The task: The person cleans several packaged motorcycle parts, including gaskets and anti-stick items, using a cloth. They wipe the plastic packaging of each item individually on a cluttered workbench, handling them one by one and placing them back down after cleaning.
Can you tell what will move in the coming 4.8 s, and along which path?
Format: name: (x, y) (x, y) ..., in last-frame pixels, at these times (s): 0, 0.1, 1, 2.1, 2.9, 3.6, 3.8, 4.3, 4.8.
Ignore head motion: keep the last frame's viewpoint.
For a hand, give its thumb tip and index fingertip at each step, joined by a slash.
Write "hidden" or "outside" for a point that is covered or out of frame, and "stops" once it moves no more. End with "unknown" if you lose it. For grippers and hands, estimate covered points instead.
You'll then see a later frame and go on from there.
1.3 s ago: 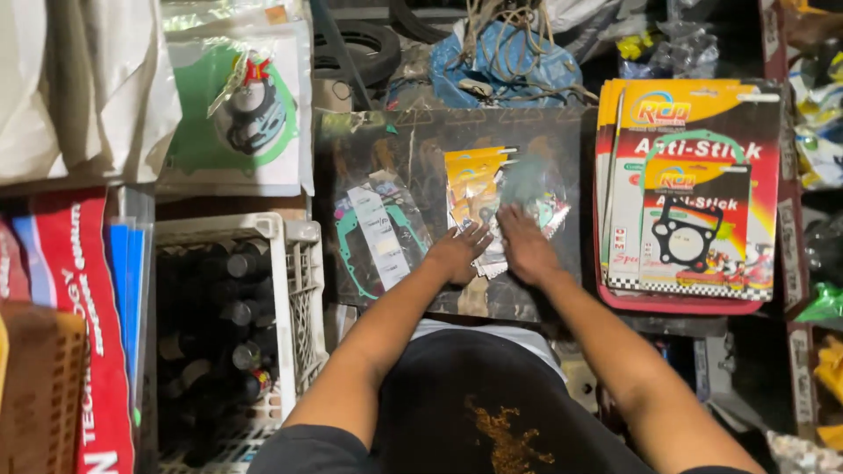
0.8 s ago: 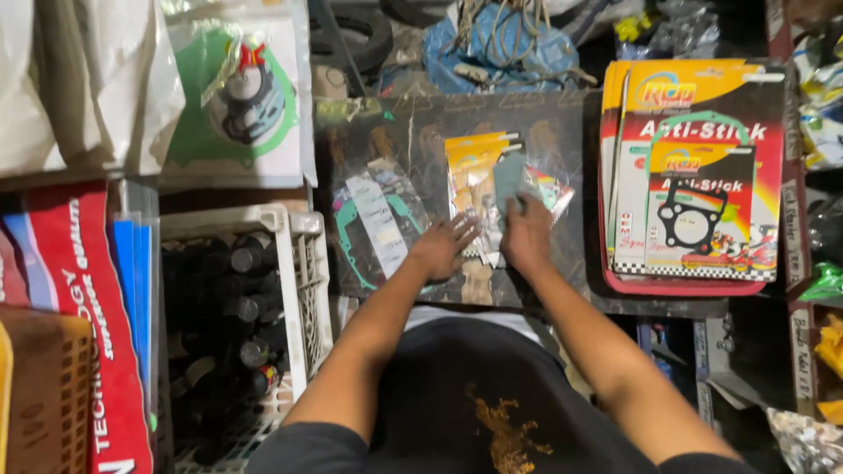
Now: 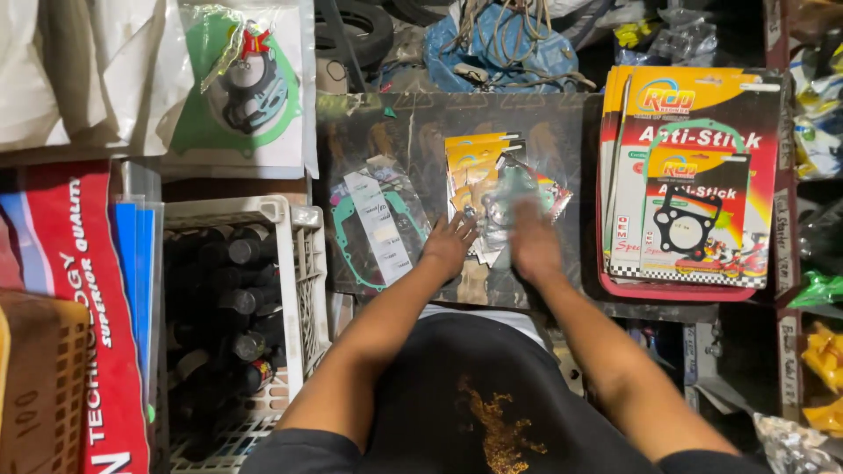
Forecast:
grey-green cloth: (523, 194) (544, 194) (505, 192) (563, 197) (488, 194) (502, 227) (517, 222) (606, 236) (704, 281)
clear plastic packet with black gasket: (502, 211) (502, 211) (502, 211) (502, 211) (502, 211) (512, 204) (527, 197) (617, 169) (691, 212)
left hand: (460, 253)/(476, 231) (461, 253)/(476, 231) (462, 259)/(477, 230) (462, 262)/(476, 230) (462, 255)/(477, 231) (467, 259)/(479, 229) (478, 231)/(480, 222) (578, 165)/(574, 156) (682, 182)/(669, 151)
right hand: (513, 234)/(518, 204) (513, 232)/(529, 206) (498, 212)/(495, 189) (534, 222)/(550, 202) (493, 234)/(479, 204) (509, 216)/(520, 210) (543, 206)/(547, 196) (623, 228)/(625, 220) (726, 239)/(725, 241)

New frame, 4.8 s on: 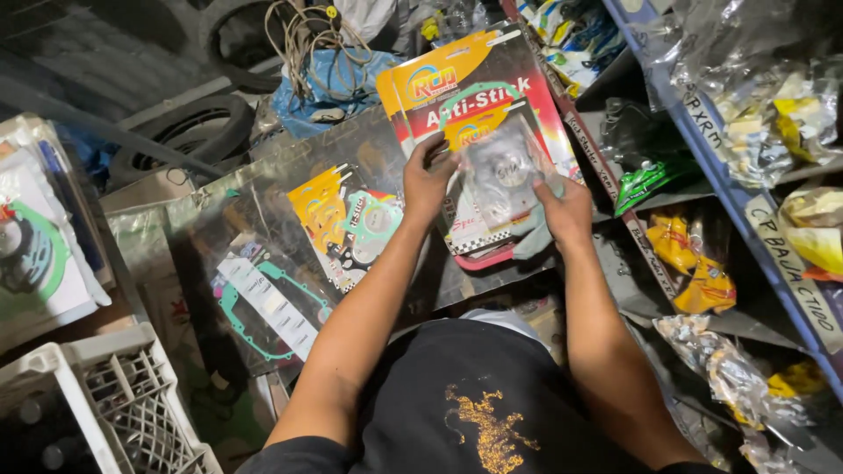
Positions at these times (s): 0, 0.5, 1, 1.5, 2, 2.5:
grey-green cloth: (537, 232) (427, 222) (401, 242) (384, 255) (396, 275) (366, 229)
stack of small yellow-topped gasket packs: (345, 224) (355, 219) (354, 221) (348, 224) (369, 232) (351, 231)
left hand: (458, 156)/(439, 133) (360, 234)/(352, 219) (349, 259)/(320, 242) (330, 249)/(307, 242) (356, 267)/(346, 256) (345, 282)/(345, 244)
right hand: (534, 186)/(539, 186) (433, 198)/(435, 181) (393, 220)/(383, 199) (389, 231)/(392, 215) (411, 238)/(412, 220) (371, 225)/(385, 206)

